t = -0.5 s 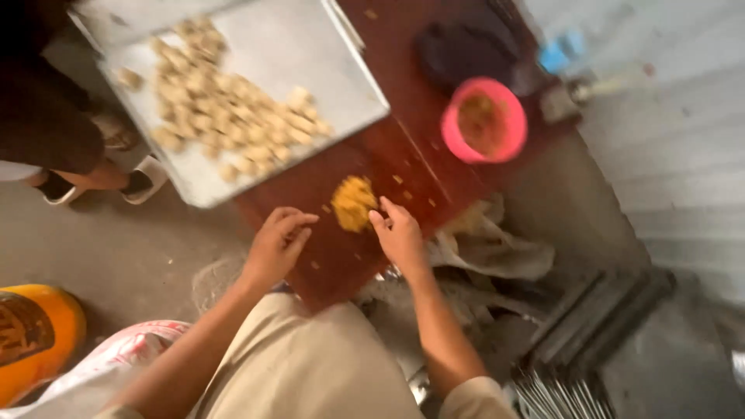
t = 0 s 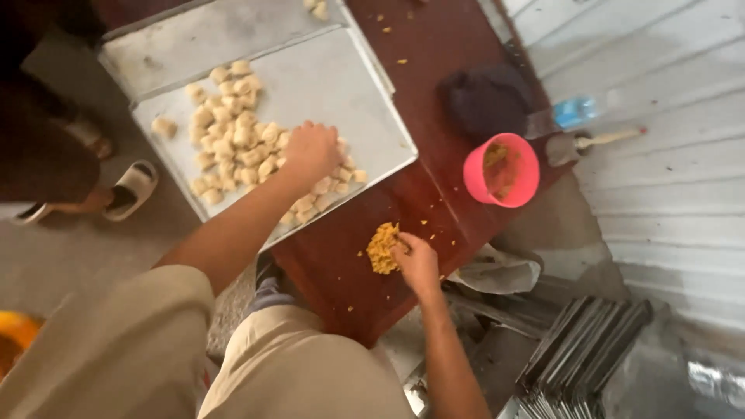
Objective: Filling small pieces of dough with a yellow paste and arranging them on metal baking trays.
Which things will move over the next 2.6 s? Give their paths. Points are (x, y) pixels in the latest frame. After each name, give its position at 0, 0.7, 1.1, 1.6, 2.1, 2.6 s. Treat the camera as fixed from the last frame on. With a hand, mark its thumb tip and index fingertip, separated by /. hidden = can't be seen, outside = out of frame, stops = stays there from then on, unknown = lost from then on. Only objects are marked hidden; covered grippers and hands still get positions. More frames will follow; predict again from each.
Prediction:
small pale dough piece: hidden (311, 208) (301, 287) (317, 284) (310, 273) (321, 277)
small lump of yellow paste: hidden (407, 238) (388, 214) (397, 228) hidden hidden
left hand: (339, 149)/(335, 140) (317, 208)/(308, 201) (302, 289)/(298, 280) (316, 282)/(315, 274) (309, 275)/(307, 269) (322, 277)/(319, 271)
right hand: (397, 246)/(402, 233) (413, 223)/(406, 223) (399, 201)/(388, 197) (392, 226)/(400, 211) (392, 243)/(393, 231) (423, 237)/(416, 231)

